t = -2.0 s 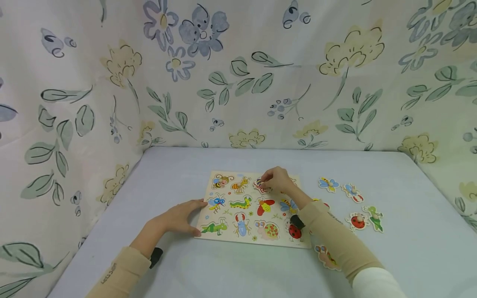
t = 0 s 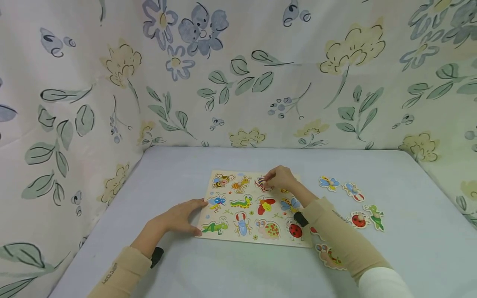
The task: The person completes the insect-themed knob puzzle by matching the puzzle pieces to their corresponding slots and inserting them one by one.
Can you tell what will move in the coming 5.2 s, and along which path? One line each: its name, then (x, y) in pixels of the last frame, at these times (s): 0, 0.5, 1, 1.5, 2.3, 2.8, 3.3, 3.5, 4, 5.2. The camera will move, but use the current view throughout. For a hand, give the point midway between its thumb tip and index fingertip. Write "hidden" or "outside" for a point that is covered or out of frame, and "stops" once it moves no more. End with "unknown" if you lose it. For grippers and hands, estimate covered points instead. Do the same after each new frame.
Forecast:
red and yellow bug puzzle piece: (318, 205) (318, 205) (318, 205) (318, 205) (318, 205) (320, 206) (320, 205) (319, 202) (310, 196) (289, 186)
right hand: (264, 183) (272, 184) (287, 189) (305, 194) (319, 206) (318, 206) (318, 205) (317, 200) (309, 191) (291, 182)

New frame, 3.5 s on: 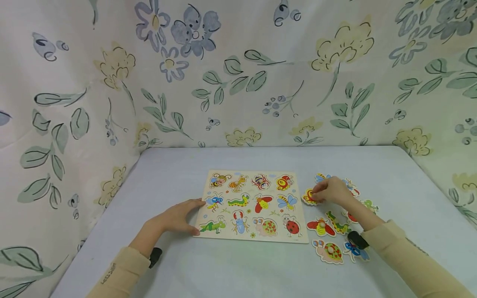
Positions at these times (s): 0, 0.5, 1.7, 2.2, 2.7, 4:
red and yellow bug puzzle piece: (312, 196) (303, 191) (284, 183) stops
right hand: (313, 196) (305, 188) (287, 180) (284, 178) stops

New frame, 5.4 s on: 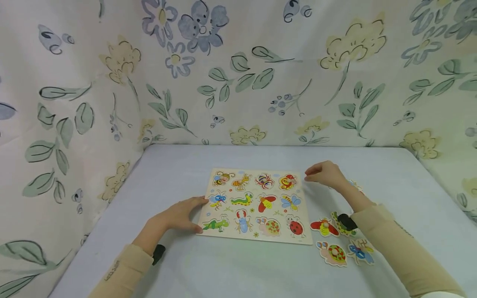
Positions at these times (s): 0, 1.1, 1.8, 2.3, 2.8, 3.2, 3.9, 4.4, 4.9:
right hand: (306, 177) (327, 195) (336, 211) (344, 223) (354, 236) (360, 248) (364, 255) (364, 256) (362, 249)

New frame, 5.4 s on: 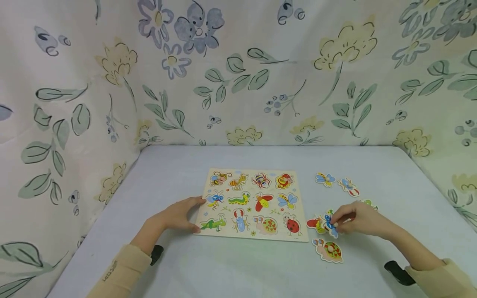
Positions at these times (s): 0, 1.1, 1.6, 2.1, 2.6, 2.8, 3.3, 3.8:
blue fly puzzle piece: (332, 223) (297, 218) (287, 212) (277, 209) (261, 205) (253, 202) (238, 199) (223, 200)
right hand: (335, 230) (296, 219) (287, 215) (276, 209) (261, 206) (253, 202) (238, 200) (224, 201)

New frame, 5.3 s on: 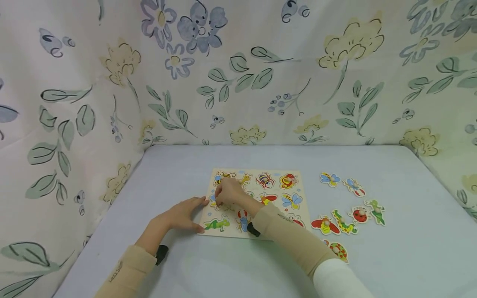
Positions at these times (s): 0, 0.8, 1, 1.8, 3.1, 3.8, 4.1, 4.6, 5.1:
right hand: (215, 202) (215, 202) (215, 201) (215, 201) (240, 200) (268, 193) (280, 196) (310, 202) (332, 207)

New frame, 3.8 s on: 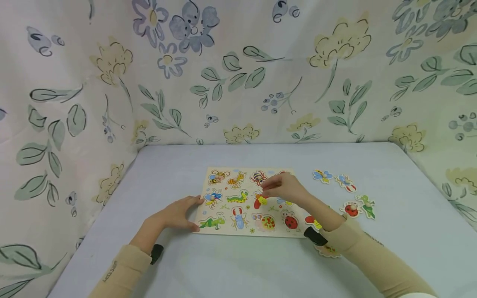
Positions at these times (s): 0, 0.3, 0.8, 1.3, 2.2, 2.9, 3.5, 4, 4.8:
green caterpillar puzzle piece: (336, 219) (336, 219) (336, 219) (336, 219) (336, 219) (337, 219) (335, 215) (333, 209) (314, 205)
right hand: (262, 191) (274, 193) (303, 199) (324, 203) (333, 213) (332, 216) (333, 214) (331, 208) (311, 205)

